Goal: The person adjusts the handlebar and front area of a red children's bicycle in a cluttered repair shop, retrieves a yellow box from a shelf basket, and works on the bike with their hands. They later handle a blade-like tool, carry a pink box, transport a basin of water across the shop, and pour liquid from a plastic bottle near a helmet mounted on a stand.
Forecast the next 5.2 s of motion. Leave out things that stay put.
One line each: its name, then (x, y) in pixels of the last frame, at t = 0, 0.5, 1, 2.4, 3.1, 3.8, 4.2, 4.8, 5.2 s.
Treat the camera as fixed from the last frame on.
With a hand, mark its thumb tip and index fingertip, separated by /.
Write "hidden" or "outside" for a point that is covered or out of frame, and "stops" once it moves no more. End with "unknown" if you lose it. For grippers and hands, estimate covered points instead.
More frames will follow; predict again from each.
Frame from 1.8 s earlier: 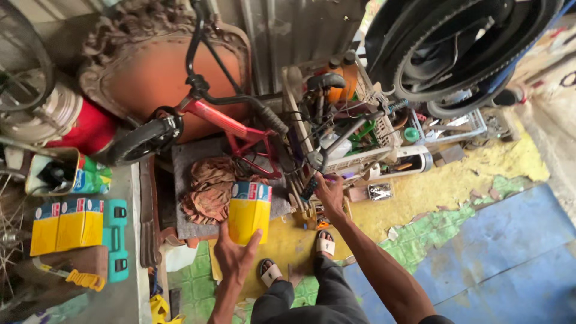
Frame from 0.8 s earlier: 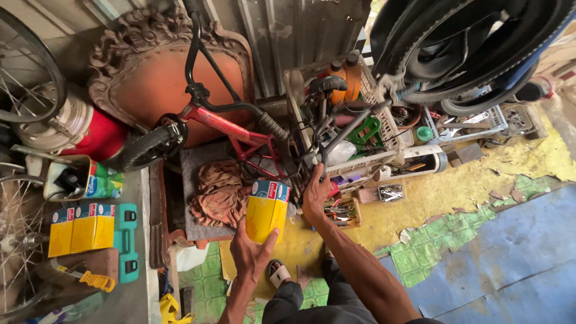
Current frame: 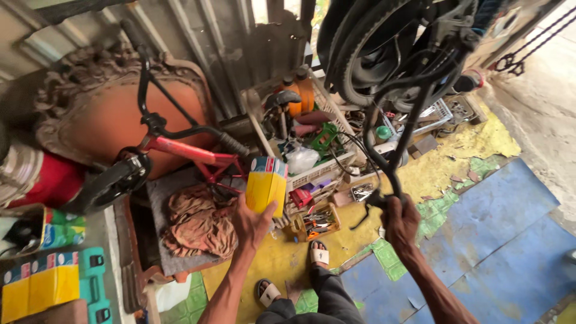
yellow carton with blue and red end: (266, 185) (298, 136) (308, 128) (301, 135) (297, 136) (299, 132) (301, 127) (298, 136) (297, 137)
black handlebar with blue grips and brake levers: (407, 128) (453, 146) (443, 144) (436, 153) (430, 154) (431, 149) (420, 140) (420, 143) (401, 140)
left hand: (274, 203)/(251, 190) (310, 145)/(285, 135) (327, 134)/(303, 133) (339, 129)/(329, 111) (336, 120)/(318, 109) (330, 122)/(316, 104) (317, 130)/(297, 112) (317, 134)/(291, 122) (320, 135)/(294, 125)
right hand: (394, 197)/(389, 202) (446, 214)/(436, 218) (443, 209)/(437, 214) (438, 209)/(431, 214) (434, 210)/(427, 214) (435, 204)/(428, 207) (426, 198)/(419, 201) (425, 201)/(421, 204) (418, 202)/(412, 205)

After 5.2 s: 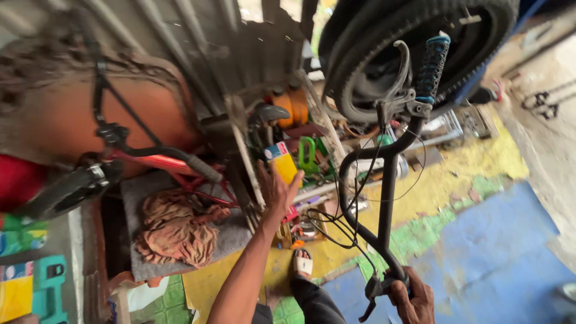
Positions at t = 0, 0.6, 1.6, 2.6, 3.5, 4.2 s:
black handlebar with blue grips and brake levers: (387, 198) (327, 144) (175, 130) outside outside outside
left hand: (300, 174)/(272, 159) (188, 183)/(197, 174) outside outside (189, 218)/(226, 201) outside/(74, 230)
right hand: (394, 280)/(389, 275) (348, 244)/(346, 226) outside/(237, 277) outside/(172, 288) (272, 249)/(261, 226) (164, 223)/(161, 210)

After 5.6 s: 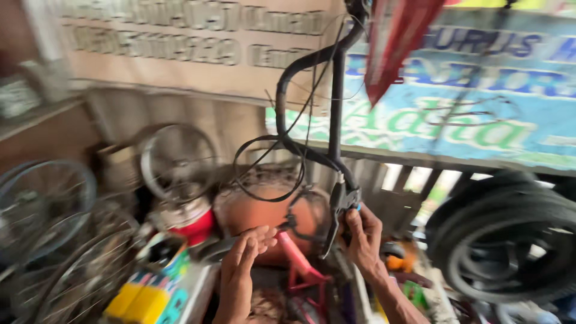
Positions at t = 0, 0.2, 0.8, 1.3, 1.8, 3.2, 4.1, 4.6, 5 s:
black handlebar with blue grips and brake levers: (337, 103) (424, 94) (551, 68) (532, 67) (510, 95) (518, 89) (572, 171) (395, 194) (293, 214)
left hand: (251, 240)/(267, 229) (311, 226)/(322, 218) (383, 216)/(387, 215) (381, 218)/(383, 217) (392, 225)/(393, 225) (397, 235)/(402, 238) (421, 260)/(424, 264) (374, 263)/(376, 273) (306, 272)/(310, 275)
right hand: (353, 212)/(341, 219) (432, 197)/(417, 204) (548, 143)/(518, 147) (528, 136)/(504, 140) (502, 157)/(487, 165) (510, 134)/(499, 146) (561, 244)/(547, 254) (433, 263)/(432, 270) (330, 267)/(332, 281)

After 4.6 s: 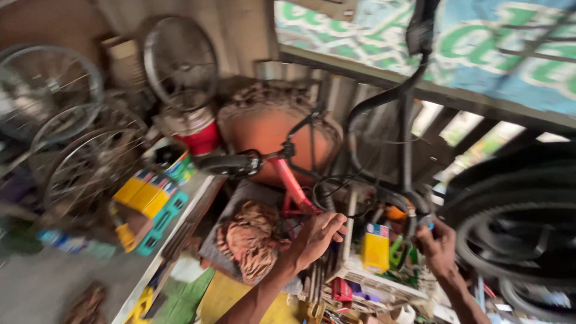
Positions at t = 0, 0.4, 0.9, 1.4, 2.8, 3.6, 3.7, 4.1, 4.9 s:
black handlebar with blue grips and brake levers: (405, 140) (277, 143) (214, 132) (253, 180) (369, 208) (367, 210) (364, 211) (346, 212) (353, 233)
left hand: (340, 215)/(345, 224) (264, 207)/(274, 210) (180, 193)/(195, 201) (175, 195)/(187, 198) (285, 174)/(289, 166) (263, 182)/(275, 186) (262, 182)/(274, 187) (268, 188)/(279, 193) (263, 206)/(270, 212)
right hand: (420, 227)/(418, 233) (298, 206)/(298, 220) (223, 184)/(227, 190) (269, 228)/(282, 237) (380, 297)/(377, 306) (362, 261)/(376, 289) (357, 261)/(371, 284) (339, 253)/(356, 268) (352, 267)/(367, 285)

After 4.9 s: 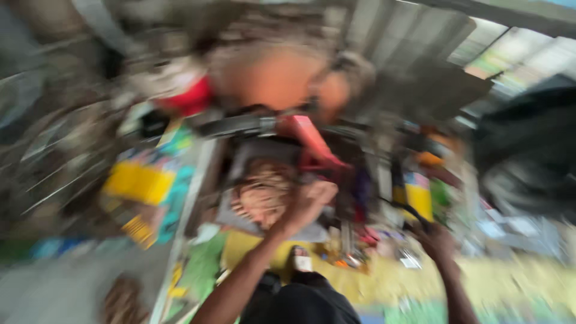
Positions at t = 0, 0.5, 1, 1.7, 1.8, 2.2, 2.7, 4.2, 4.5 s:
yellow carton with blue and red end: (153, 178) (153, 178) (153, 178) (150, 177) (149, 178) (170, 179) (262, 179) (447, 191) (442, 187)
left hand: (333, 189)/(335, 190) (240, 184)/(245, 182) (135, 191)/(135, 187) (126, 190)/(141, 193) (127, 191)/(140, 198) (136, 185)/(154, 189) (245, 180)/(259, 177) (350, 184)/(360, 193) (365, 194)/(368, 199)
right hand: (409, 223)/(422, 235) (298, 192)/(299, 178) (135, 183)/(139, 155) (167, 177)/(131, 155) (162, 184)/(124, 159) (176, 179)/(157, 162) (276, 187)/(274, 152) (437, 201)/(460, 205) (432, 201)/(453, 204)

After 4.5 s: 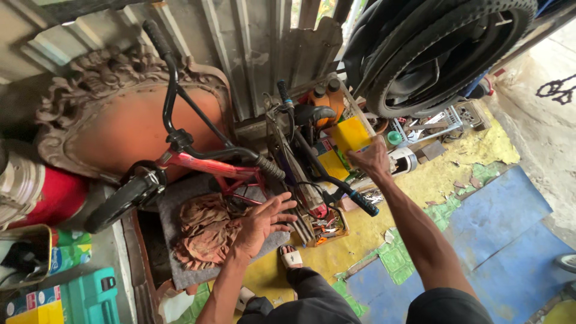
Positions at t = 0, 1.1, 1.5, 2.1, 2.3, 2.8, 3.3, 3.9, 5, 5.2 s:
yellow carton with blue and red end: (352, 137) (349, 147) (349, 147) (349, 147) (349, 147) (353, 148) (351, 157) stops
left hand: (275, 200)/(289, 195) (296, 206)/(302, 197) (318, 205)/(320, 200) (316, 183)/(332, 191) (321, 189)/(329, 197) (316, 190)/(325, 197) (320, 191)/(328, 199) (309, 192)/(319, 201) (302, 198)/(313, 207) (301, 199)/(311, 207)
right hand: (351, 154)/(369, 146) (363, 170)/(364, 168) (405, 147)/(405, 149) (358, 183)/(355, 177) (353, 168)/(365, 145) (356, 152)/(360, 139) (358, 160)/(356, 157) (366, 146)/(375, 138) (362, 120)/(362, 120) (360, 126)/(365, 129)

